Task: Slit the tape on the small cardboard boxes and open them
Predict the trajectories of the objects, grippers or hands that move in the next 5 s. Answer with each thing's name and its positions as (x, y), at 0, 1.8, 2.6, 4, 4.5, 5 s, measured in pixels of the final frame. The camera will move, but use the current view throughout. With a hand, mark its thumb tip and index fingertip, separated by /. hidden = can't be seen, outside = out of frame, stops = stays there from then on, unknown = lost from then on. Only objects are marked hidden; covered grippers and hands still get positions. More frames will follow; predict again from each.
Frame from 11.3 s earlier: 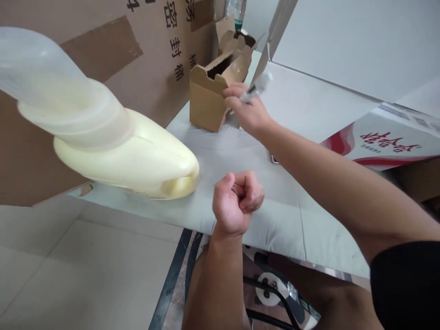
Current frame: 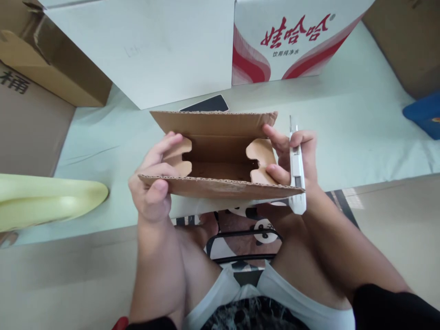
white utility knife: (296, 170) (288, 194) (323, 169) (328, 163) (328, 159) (330, 147)
small brown cardboard box: (219, 158) (248, 188) (248, 172) (253, 169) (254, 169) (223, 152)
left hand: (159, 179)/(179, 186) (214, 169)/(209, 169) (232, 182)/(240, 157) (239, 179)/(250, 156) (240, 180)/(249, 157) (204, 167)/(210, 146)
right hand: (260, 170)/(285, 151) (256, 168)/(271, 164) (272, 152)/(266, 150) (266, 160)/(265, 164) (274, 170)/(275, 181) (321, 117)/(300, 131)

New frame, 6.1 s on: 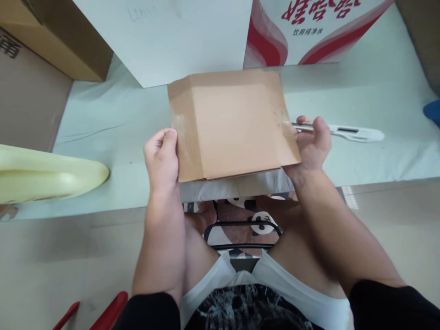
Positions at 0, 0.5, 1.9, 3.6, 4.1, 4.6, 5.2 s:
white utility knife: (340, 132) (307, 154) (321, 152) outside (433, 63) (302, 68) outside
small brown cardboard box: (232, 126) (223, 126) (214, 139) outside outside stops
small brown cardboard box: (69, 39) (69, 39) (69, 39) (69, 39) (69, 39) (69, 39) (53, 20)
left hand: (175, 122)/(170, 145) (156, 120)/(173, 133) unknown
right hand: (313, 117)/(296, 127) (273, 147)/(290, 131) (286, 134)/(297, 132) outside (409, 50)/(416, 34) (251, 84)/(255, 87) outside/(14, 33)

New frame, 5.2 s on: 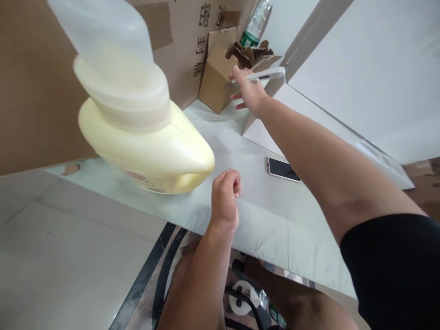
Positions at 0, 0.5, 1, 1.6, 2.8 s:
white utility knife: (263, 75) (298, 116) outside (433, 316) (423, 307)
small brown cardboard box: (227, 75) (240, 95) (289, 210) (274, 198) (280, 221)
left hand: (238, 177)/(230, 189) (242, 184)/(239, 204) (285, 196)/(283, 174) (305, 185)/(297, 170) (314, 217)/(318, 212)
right hand: (231, 65)/(227, 81) (260, 91)/(251, 108) (414, 294)/(367, 273) (377, 290)/(347, 252) (392, 311)/(358, 272)

